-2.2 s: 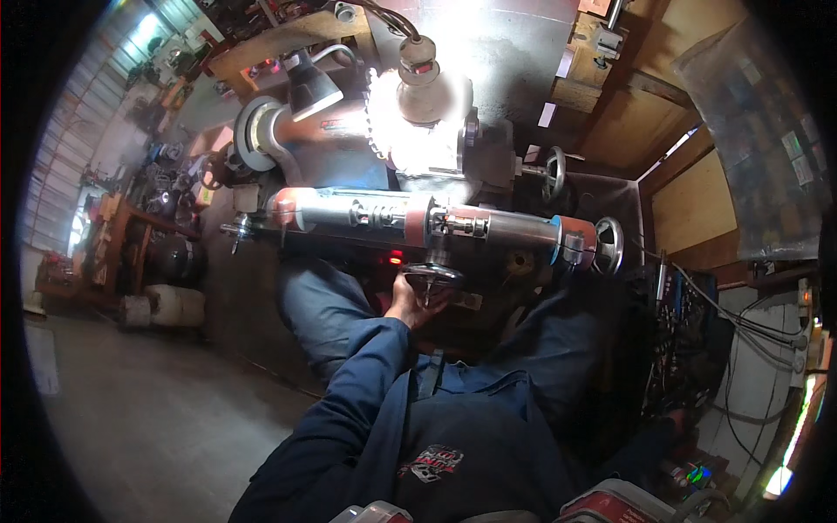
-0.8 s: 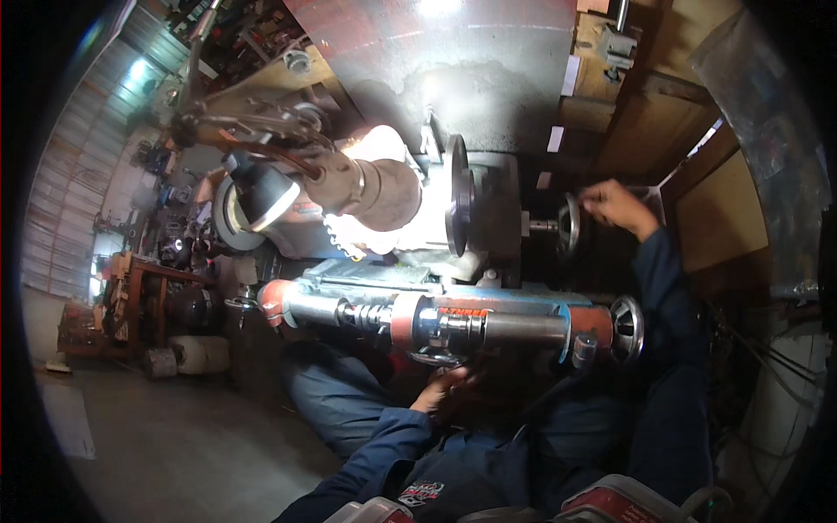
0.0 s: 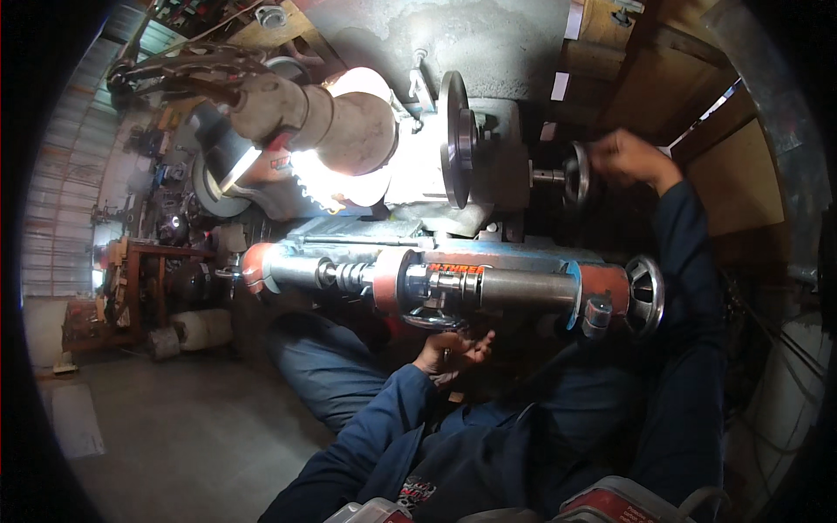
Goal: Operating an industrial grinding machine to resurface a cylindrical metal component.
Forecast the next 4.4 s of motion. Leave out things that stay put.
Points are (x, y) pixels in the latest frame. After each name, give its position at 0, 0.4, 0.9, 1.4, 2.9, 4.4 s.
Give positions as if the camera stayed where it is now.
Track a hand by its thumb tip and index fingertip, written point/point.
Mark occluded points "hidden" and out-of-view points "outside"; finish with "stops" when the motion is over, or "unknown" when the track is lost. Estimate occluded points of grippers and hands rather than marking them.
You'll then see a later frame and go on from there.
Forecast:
left hand: (462, 345)/(479, 321) (423, 308)/(398, 296) (460, 347)/(475, 325) (422, 325)/(411, 300) (430, 286)/(422, 269) (431, 334)/(441, 284)
right hand: (589, 165)/(589, 168) (587, 162)/(581, 157) (591, 194)/(590, 205) (593, 159)/(591, 150) (594, 210)/(587, 202) (595, 215)/(595, 213)

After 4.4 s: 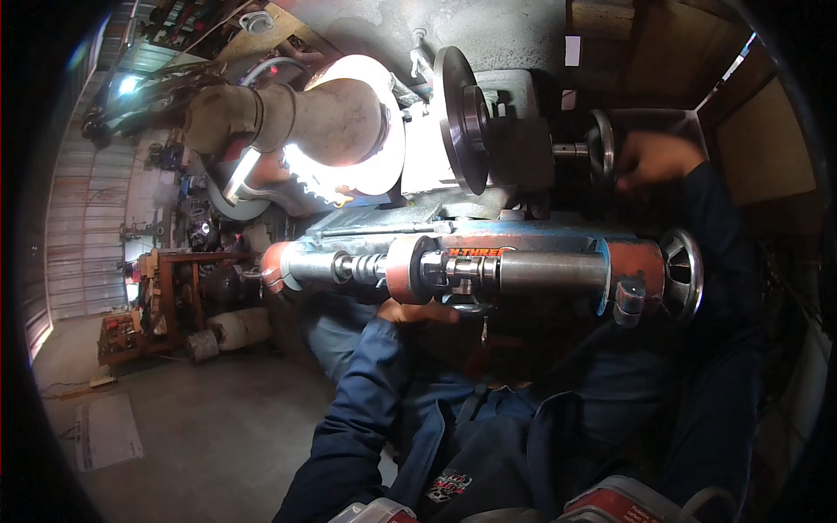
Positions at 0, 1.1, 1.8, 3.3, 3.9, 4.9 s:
left hand: (458, 322)/(467, 269) (443, 318)/(451, 271) (484, 312)/(476, 262) (461, 316)/(467, 264) (471, 321)/(475, 264) (456, 314)/(463, 292)
right hand: (624, 185)/(624, 183) (628, 185)/(630, 177) (612, 166)/(610, 169) (613, 122)/(610, 116) (609, 118)/(606, 117) (624, 148)/(624, 142)

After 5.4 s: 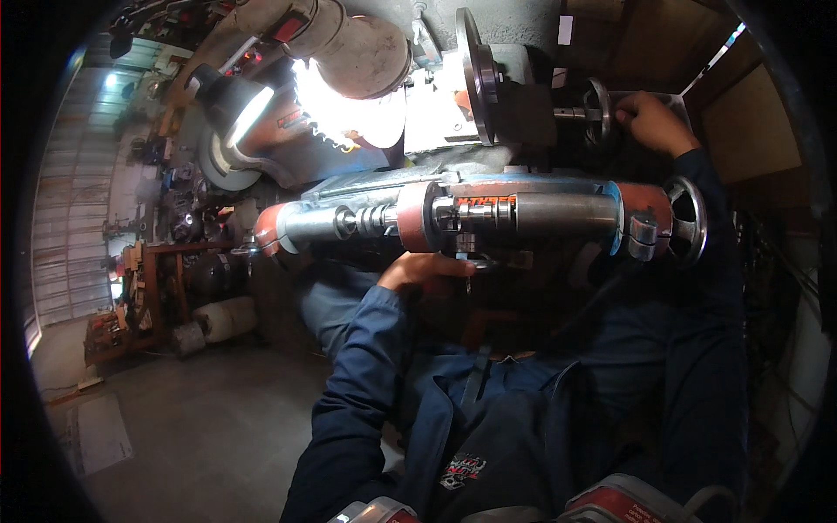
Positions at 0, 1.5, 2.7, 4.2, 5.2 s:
left hand: (466, 270)/(467, 250) (472, 271)/(474, 256) (480, 267)/(478, 258) stops
right hand: (620, 115)/(618, 110) (611, 88)/(611, 88) (603, 127)/(591, 117) (608, 144)/(592, 130) (621, 152)/(616, 152)

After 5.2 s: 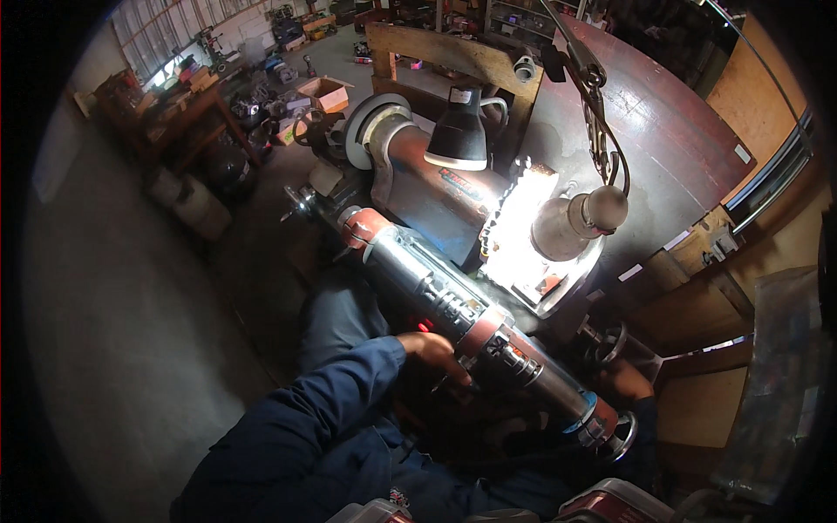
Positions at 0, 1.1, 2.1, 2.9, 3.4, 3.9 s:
steel and orange cylindrical work cradle with camshaft: (480, 332) (480, 332) (480, 332) (480, 332) (484, 333) (496, 319)
large spoked chrome spindle wheel: (621, 435) (621, 435) (621, 435) (618, 436) (622, 440) (634, 422)
left hand: (460, 383)/(453, 374) (481, 381)/(469, 352) (464, 394)/(470, 377) (392, 353)/(410, 351) (375, 217)/(380, 216) (392, 198)/(397, 199)
right hand: (599, 375)/(595, 372) (604, 348)/(604, 334) (629, 359)/(637, 344) (632, 432)/(634, 406) (654, 453)/(652, 425) (660, 402)/(666, 371)

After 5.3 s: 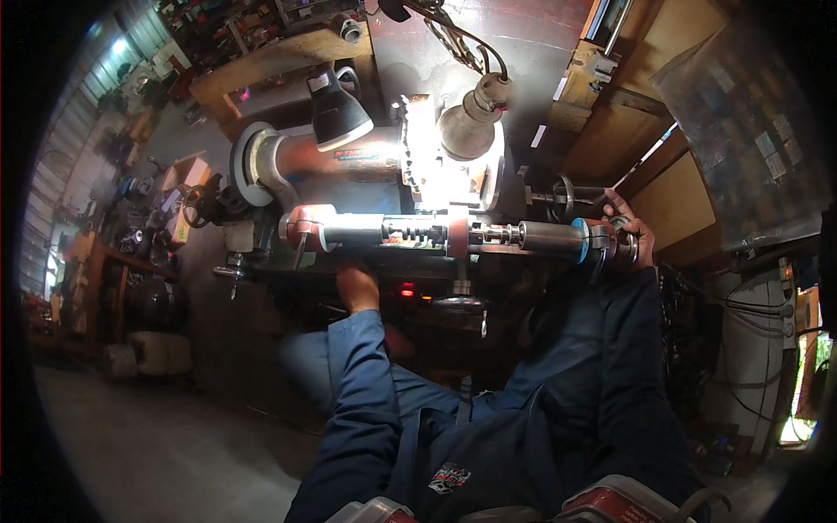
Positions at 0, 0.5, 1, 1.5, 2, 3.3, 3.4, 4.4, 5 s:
steel and orange cylindrical work cradle with camshaft: (458, 233) (461, 235) (465, 225) (466, 216) (464, 216) (473, 208) (472, 206) (467, 209) (459, 221)
large spoked chrome spindle wheel: (626, 245) (627, 244) (627, 231) (628, 226) (627, 225) (626, 220) (626, 219) (624, 220) hidden
left hand: (356, 261)/(356, 263) (306, 212)/(301, 207) (320, 191)/(316, 192) (316, 186)/(321, 174) (317, 187)/(321, 167) (323, 175)/(318, 181) (324, 174)/(316, 183) (323, 175)/(323, 169) (289, 197)/(281, 198)
right hand: (630, 227)/(609, 193) (629, 224)/(612, 192) (633, 202)/(616, 177) (638, 195)/(622, 172) (626, 200)/(605, 175) (613, 191)/(599, 180) (612, 190)/(600, 180) (633, 204)/(639, 192) (584, 205)/(592, 204)

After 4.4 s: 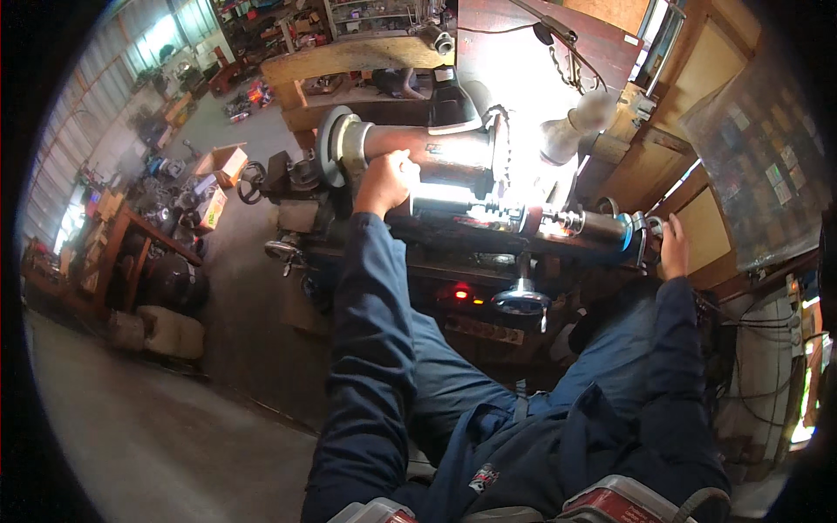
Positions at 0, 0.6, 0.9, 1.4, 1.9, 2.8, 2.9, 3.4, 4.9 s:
steel and orange cylindrical work cradle with camshaft: (531, 217) (525, 225) (524, 225) (525, 225) (524, 223) (524, 222) (524, 222) (529, 221) (465, 259)
left hand: (413, 164)/(409, 159) (384, 174)/(374, 174) (391, 256)/(412, 258) (408, 251)/(414, 254) (408, 252)/(416, 258) (408, 252)/(417, 256) (403, 247)/(409, 249) (408, 173)/(399, 174) (366, 211)/(360, 200)
right hand: (666, 223)/(670, 215) (632, 218)/(637, 218) (633, 218)/(639, 218) (633, 218)/(638, 218) (633, 220)/(640, 220) (631, 222)/(638, 219) (631, 220)/(638, 218) (659, 208)/(648, 198) (712, 394)/(717, 397)

